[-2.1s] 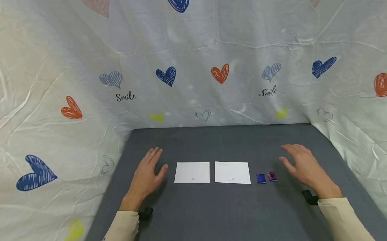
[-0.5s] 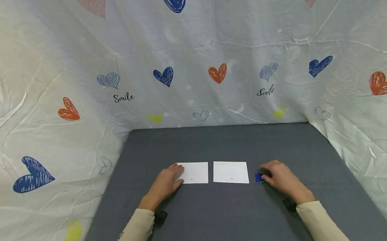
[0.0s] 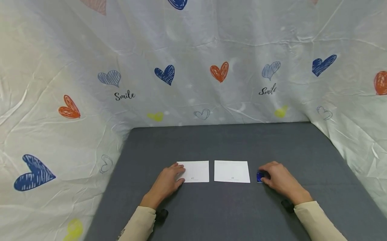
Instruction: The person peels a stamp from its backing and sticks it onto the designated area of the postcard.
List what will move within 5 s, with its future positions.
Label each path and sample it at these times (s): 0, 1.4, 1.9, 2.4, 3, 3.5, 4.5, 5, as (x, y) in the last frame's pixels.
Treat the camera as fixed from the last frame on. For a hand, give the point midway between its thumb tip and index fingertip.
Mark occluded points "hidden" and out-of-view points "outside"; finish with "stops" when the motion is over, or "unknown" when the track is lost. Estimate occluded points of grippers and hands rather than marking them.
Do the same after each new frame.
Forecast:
blue stamp: (261, 177) (262, 176) (251, 170) (236, 169) (226, 174) (220, 173) (212, 172) (212, 171)
right hand: (246, 173) (248, 170) (238, 165) (224, 164) (213, 169) (207, 168) (200, 167) (202, 166)

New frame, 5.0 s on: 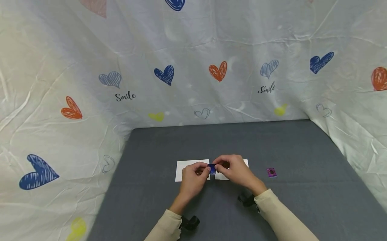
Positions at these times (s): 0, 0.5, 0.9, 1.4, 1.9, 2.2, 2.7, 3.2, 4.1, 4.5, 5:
small white stamp backing paper: hidden hidden hidden hidden hidden hidden hidden hidden (215, 167) (221, 165) (241, 159)
right hand: (202, 165) (201, 166) (200, 167) (200, 165) (199, 166) (199, 166) (200, 167) (201, 168) (205, 163) (211, 161) (231, 156)

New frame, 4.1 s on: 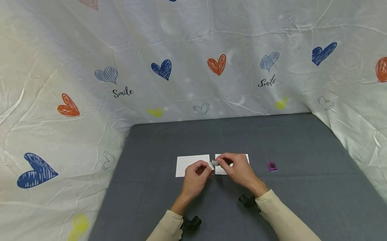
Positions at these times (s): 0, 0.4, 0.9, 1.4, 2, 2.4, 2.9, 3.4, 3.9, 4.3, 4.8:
small white stamp backing paper: (215, 163) (220, 160) (241, 154) (253, 162) (256, 170) stops
right hand: (205, 159) (211, 156) (230, 151) (242, 158) (245, 164) (246, 163) (242, 160) (234, 159) (224, 160) (215, 160) (204, 166)

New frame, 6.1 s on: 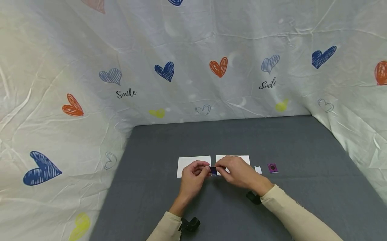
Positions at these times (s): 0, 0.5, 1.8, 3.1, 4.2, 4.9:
blue stamp: (213, 171) (209, 168) (204, 156) (206, 159) stops
left hand: (198, 165) (194, 164) (190, 150) (191, 155) stops
right hand: (204, 167) (204, 165) (196, 153) (197, 155) stops

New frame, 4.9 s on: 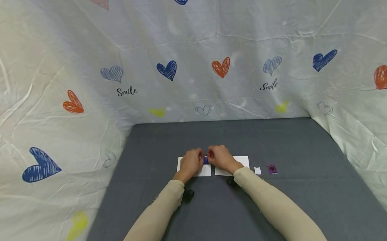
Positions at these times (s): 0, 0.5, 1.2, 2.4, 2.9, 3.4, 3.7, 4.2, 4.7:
left hand: (191, 156) (192, 159) (191, 159) (192, 150) (197, 150) (206, 155) (210, 159) (212, 163) (211, 165)
right hand: (197, 156) (196, 158) (197, 159) (204, 149) (218, 145) (235, 147) (244, 151) (253, 159) (257, 165)

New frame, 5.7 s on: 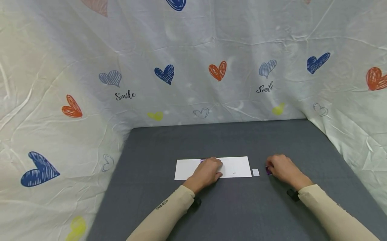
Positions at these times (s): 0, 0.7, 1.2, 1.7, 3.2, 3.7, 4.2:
purple stamp: (269, 171) (269, 169) (269, 169) (263, 166) (231, 166) (230, 165) (229, 164)
left hand: (209, 168) (209, 168) (210, 168) (212, 164) (217, 162) (215, 160) (214, 160)
right hand: (255, 166) (255, 165) (255, 164) (248, 162) (221, 163) (219, 164) (217, 162)

